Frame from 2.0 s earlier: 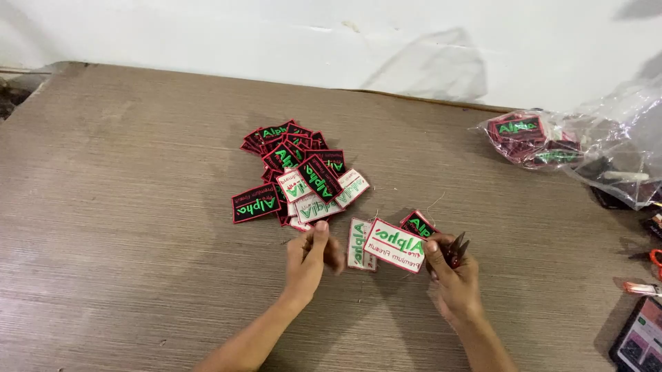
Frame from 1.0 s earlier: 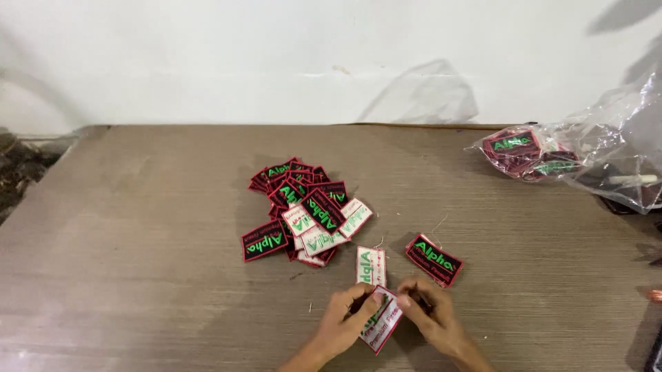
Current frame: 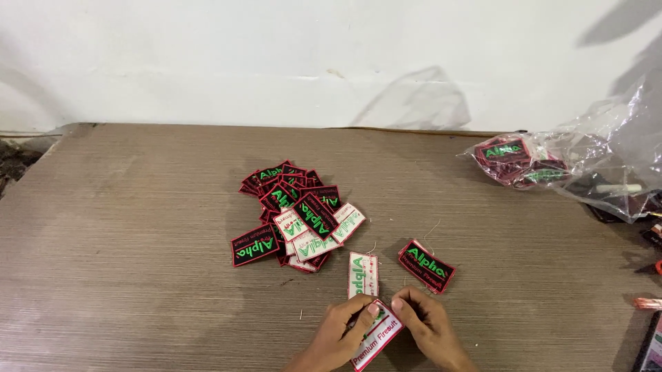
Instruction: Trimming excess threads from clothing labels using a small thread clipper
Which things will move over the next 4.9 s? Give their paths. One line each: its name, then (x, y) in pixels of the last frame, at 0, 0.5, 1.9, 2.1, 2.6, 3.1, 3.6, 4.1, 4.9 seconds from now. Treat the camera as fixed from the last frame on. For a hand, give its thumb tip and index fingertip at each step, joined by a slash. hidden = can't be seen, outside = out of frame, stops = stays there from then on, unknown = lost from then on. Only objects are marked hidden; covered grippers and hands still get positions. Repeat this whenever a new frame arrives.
white Alpha label with red border: (374, 335) (373, 341) (378, 295) (376, 306) (381, 321) (384, 330) (379, 317) (286, 227) (287, 230)
small red thread clipper: (416, 307) (410, 306) (423, 302) (423, 299) (415, 298) (412, 312) (406, 308) (427, 286) (407, 295)
left hand: (377, 306)/(379, 318) (372, 311)/(383, 320) (356, 287)/(363, 276) (358, 294)/(369, 269) (368, 296)/(378, 295) (374, 297)/(382, 296) (362, 290)/(367, 287) (292, 246)/(248, 234) (363, 296)/(361, 285)
right hand: (394, 301)/(396, 314) (379, 318)/(386, 294) (401, 302)/(409, 311) (398, 298)/(411, 301) (408, 295)/(400, 297) (391, 300)/(390, 317) (385, 306)/(395, 315) (410, 273)/(413, 284) (395, 290)/(392, 281)

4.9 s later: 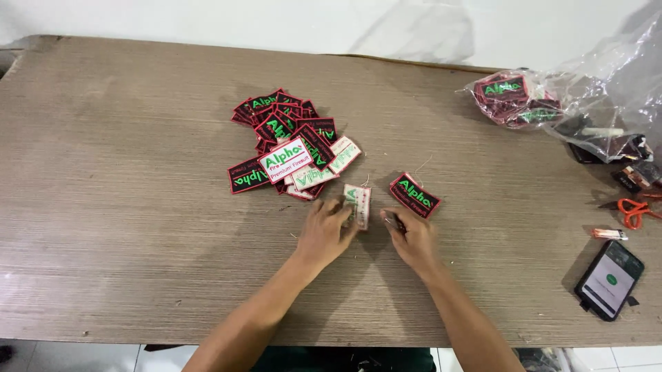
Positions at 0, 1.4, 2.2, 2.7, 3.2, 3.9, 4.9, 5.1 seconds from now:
black Alpha label with white backing: (356, 208) (368, 226) (372, 232) (356, 218) (344, 203) (337, 200) (344, 202) (345, 202)
small red thread clipper: (395, 222) (394, 225) (416, 219) (401, 229) (401, 213) (387, 233) (390, 226) (387, 225)
left hand: (356, 223)/(354, 213) (376, 229)/(370, 235) (377, 240)/(368, 243) (371, 216)/(361, 224) (351, 204)/(348, 195) (348, 196)/(353, 211) (352, 207)/(357, 216) (356, 214)/(355, 220)
right hand: (385, 218)/(383, 209) (363, 231)/(377, 198) (390, 209)/(389, 209) (374, 228)/(384, 220) (396, 215)/(390, 218) (371, 224)/(373, 215) stops

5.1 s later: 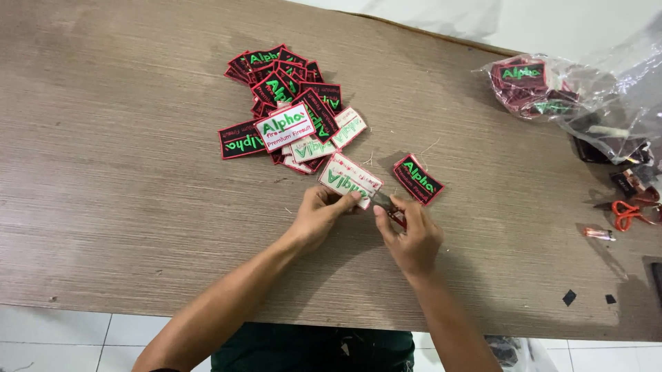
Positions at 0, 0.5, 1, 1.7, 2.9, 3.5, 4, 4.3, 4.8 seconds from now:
black Alpha label with white backing: (351, 181) (350, 185) (351, 186) (361, 192) (355, 188) (357, 189) (358, 195) stops
small red thread clipper: (391, 209) (389, 212) (389, 214) (412, 210) (401, 213) (422, 207) (404, 213) stops
left hand: (360, 194)/(358, 200) (366, 200)/(359, 201) (366, 199)/(358, 200) (374, 207)/(368, 209) (362, 202)/(361, 199) (365, 207)/(360, 205) (369, 208)/(364, 207) stops
right hand: (378, 207)/(393, 200) (375, 209)/(389, 202) (375, 214)/(387, 207) (391, 198)/(397, 193) (391, 206)/(395, 208) (415, 202)/(411, 199) (390, 203)/(389, 212) stops

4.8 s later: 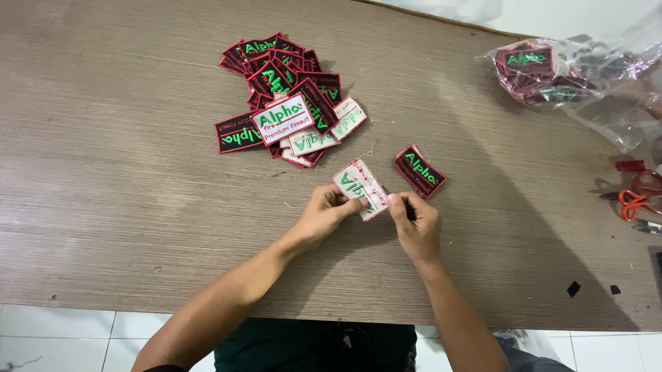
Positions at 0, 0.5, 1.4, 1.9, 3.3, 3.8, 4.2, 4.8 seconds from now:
black Alpha label with white backing: (361, 189) (367, 196) (393, 183) (384, 195) (361, 185) (357, 187) (358, 188) (360, 193)
small red thread clipper: (407, 208) (416, 198) (436, 206) (420, 198) (401, 201) (399, 203) (402, 202) (406, 205)
left hand: (371, 201)/(368, 201) (373, 205)/(371, 210) (344, 173)/(348, 161) (371, 208)/(372, 211) (373, 202)/(370, 196) (367, 199)/(364, 193) (368, 201)/(365, 192) (367, 205)/(363, 199)
right hand: (392, 195)/(388, 208) (404, 196)/(397, 195) (411, 197)/(408, 194) (391, 218)/(416, 169) (380, 195)/(381, 200) (388, 197)/(382, 207) (395, 194)/(388, 211) (394, 195)/(389, 214)

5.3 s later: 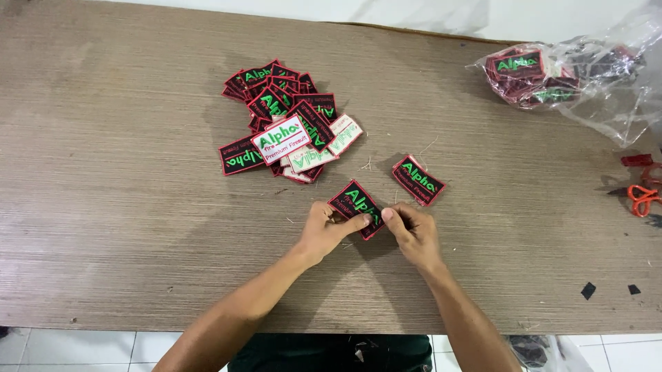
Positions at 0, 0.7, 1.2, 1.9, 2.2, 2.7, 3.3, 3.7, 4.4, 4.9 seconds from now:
black Alpha label with white backing: (358, 210) (357, 219) (360, 220) (360, 223) (362, 226) (362, 226) (360, 225) (357, 220) (350, 225) (351, 223)
left hand: (369, 219)/(363, 219) (367, 212)/(359, 207) (373, 214)/(367, 207) (371, 215)/(365, 210) (373, 218)/(367, 211) (373, 219)/(366, 214) (374, 216)/(366, 211) (368, 216)/(361, 205) (365, 208)/(361, 214) (367, 217)/(369, 213)
right hand: (385, 208)/(383, 226) (378, 216)/(380, 219) (382, 212)/(378, 225) (382, 212)/(380, 226) (378, 212)/(380, 228) (380, 212)/(383, 229) (385, 211)/(386, 208) (382, 213)/(382, 214) (388, 207)/(384, 219) (384, 215)/(394, 241)

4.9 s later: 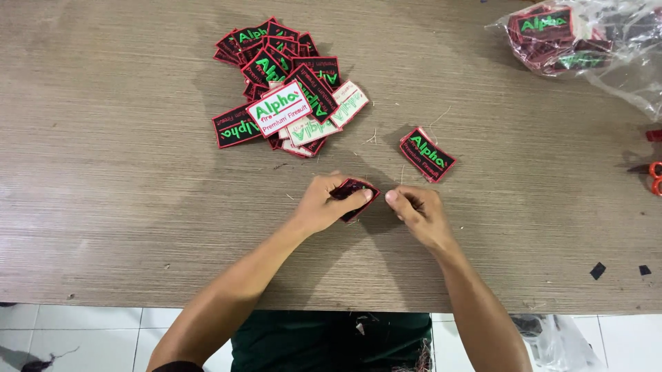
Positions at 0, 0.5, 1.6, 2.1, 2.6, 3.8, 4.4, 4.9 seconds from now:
black Alpha label with white backing: (354, 199) (355, 201) (351, 208) (352, 208) (355, 213) (368, 211) stops
small red thread clipper: (404, 202) (404, 201) (402, 204) (401, 205) (399, 185) (391, 199) (398, 200) (399, 199)
right hand: (389, 191)/(398, 219) (388, 194)/(399, 218) (386, 197)/(396, 218) (384, 199)/(397, 220) (397, 185)/(394, 202) (382, 189)/(374, 205) stops

